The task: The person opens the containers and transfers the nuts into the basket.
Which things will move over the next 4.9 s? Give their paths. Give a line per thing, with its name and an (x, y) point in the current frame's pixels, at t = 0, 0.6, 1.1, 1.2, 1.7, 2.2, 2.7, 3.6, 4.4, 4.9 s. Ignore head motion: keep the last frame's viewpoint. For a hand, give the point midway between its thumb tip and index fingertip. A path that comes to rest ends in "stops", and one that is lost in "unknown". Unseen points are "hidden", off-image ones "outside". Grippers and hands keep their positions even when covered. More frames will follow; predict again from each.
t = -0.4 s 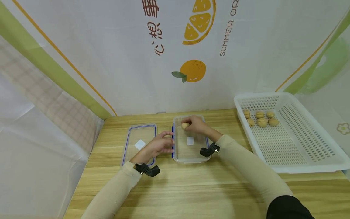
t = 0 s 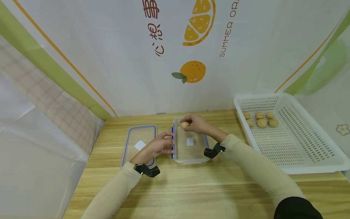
round tan walnut: (185, 125) (191, 122) (207, 115) (212, 113) (232, 109) (250, 110) (258, 118) (255, 133) stops
right hand: (180, 126) (185, 124) (202, 116) (207, 115) (226, 110) (244, 111) (252, 118) (249, 133) stops

